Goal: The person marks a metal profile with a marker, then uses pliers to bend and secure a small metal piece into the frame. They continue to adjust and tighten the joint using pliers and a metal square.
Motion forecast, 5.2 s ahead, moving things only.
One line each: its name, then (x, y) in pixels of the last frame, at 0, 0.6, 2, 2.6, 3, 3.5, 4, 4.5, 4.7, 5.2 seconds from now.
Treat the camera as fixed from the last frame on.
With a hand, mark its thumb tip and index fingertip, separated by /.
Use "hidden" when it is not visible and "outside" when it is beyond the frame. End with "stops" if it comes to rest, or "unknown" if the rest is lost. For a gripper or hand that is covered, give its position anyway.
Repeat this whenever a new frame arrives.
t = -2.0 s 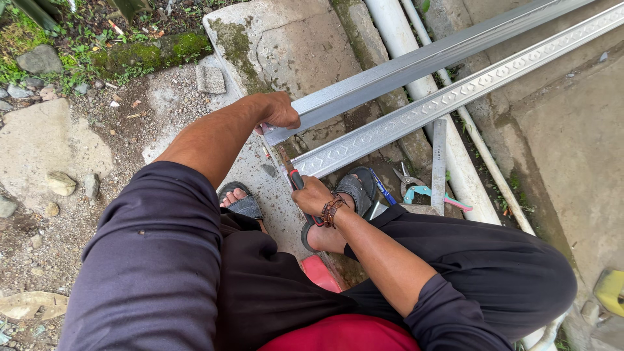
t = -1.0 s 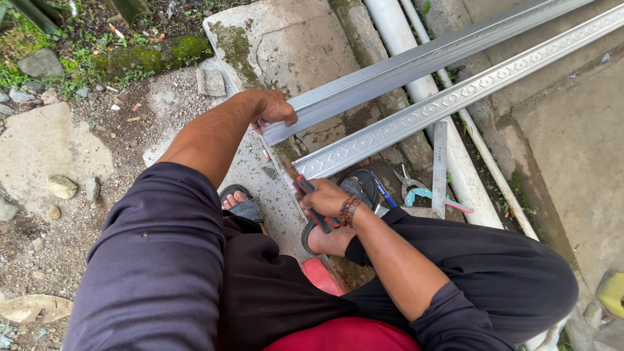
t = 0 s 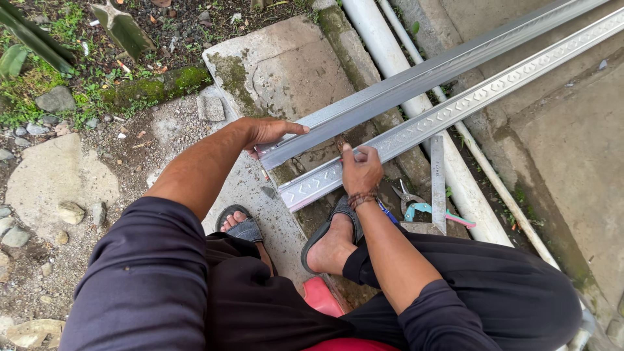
plain silver metal channel: (429, 74) (410, 76) (394, 80) (373, 99) (383, 94) (447, 74) (467, 66) (460, 64) (452, 69) (459, 72)
red and black pliers: (345, 153) hidden (353, 173) stops
metal try square: (438, 185) (438, 185) (438, 185) (442, 188) (392, 217) (385, 203) stops
teal and pink tin snips: (418, 207) (418, 207) (418, 207) (418, 207) (418, 207) (432, 200) (441, 95) (300, 103) (298, 108) (307, 113)
left hand: (307, 130)/(294, 136) (259, 95)/(250, 126) (249, 115)/(263, 130) (243, 128)/(259, 142) (245, 127)/(259, 141) (258, 125)/(272, 142) (269, 119)/(275, 133) (269, 108)/(282, 121) (269, 109)/(287, 129) (273, 111)/(290, 125)
right hand: (343, 141)/(361, 141) (329, 98)/(322, 102) (413, 200)/(428, 190) (423, 213)/(439, 203) (413, 239)/(420, 227) (451, 215)/(453, 208) (466, 102)/(471, 81) (329, 124)/(339, 99) (302, 160)/(339, 109) (284, 165)/(332, 122)

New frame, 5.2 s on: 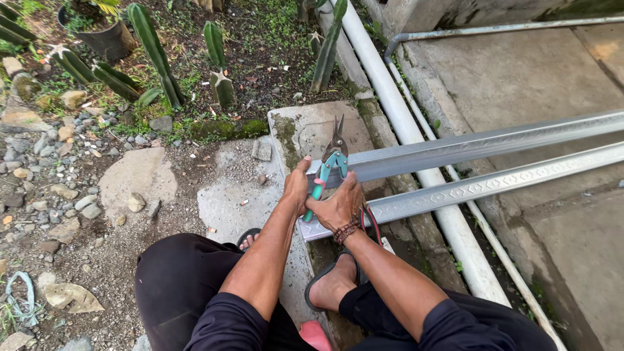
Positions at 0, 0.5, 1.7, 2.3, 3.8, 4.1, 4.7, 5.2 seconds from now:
plain silver metal channel: (458, 149) (454, 134) (426, 145) (426, 145) (434, 143) stops
teal and pink tin snips: (334, 160) (324, 206) (318, 212) (317, 209) stops
left hand: (309, 154)/(319, 169) (303, 143)/(309, 160) (297, 160)/(304, 176) stops
right hand: (308, 198)/(353, 172) (322, 232)/(319, 227) (317, 233)/(316, 234) (315, 230)/(315, 232) (310, 231)/(311, 232) (312, 231)/(311, 226) (309, 232)/(311, 232) (313, 232)/(317, 236)

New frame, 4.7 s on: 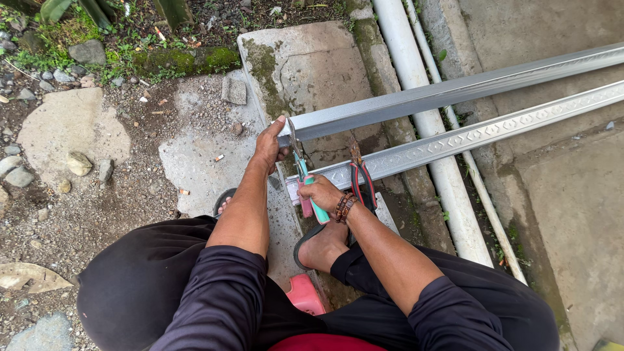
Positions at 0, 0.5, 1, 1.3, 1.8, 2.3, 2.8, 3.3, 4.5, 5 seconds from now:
left hand: (284, 112)/(292, 124) (284, 111)/(294, 124) (284, 111)/(292, 123) (284, 111)/(292, 125) (285, 111)/(293, 127) (284, 113)/(293, 130) (263, 108)/(261, 136) (277, 122)/(281, 136) (277, 121)/(276, 137) (281, 118)/(276, 137)

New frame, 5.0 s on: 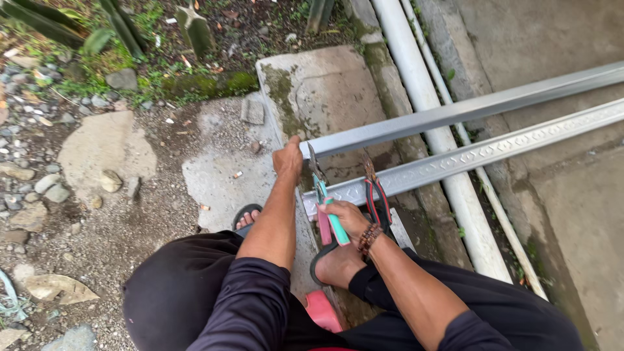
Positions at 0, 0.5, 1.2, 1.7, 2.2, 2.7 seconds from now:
right hand: (323, 206)/(317, 209) (321, 209)/(320, 213) (316, 219)/(316, 224) (317, 222)/(322, 231) (321, 219)/(320, 222) (320, 216)/(321, 220)

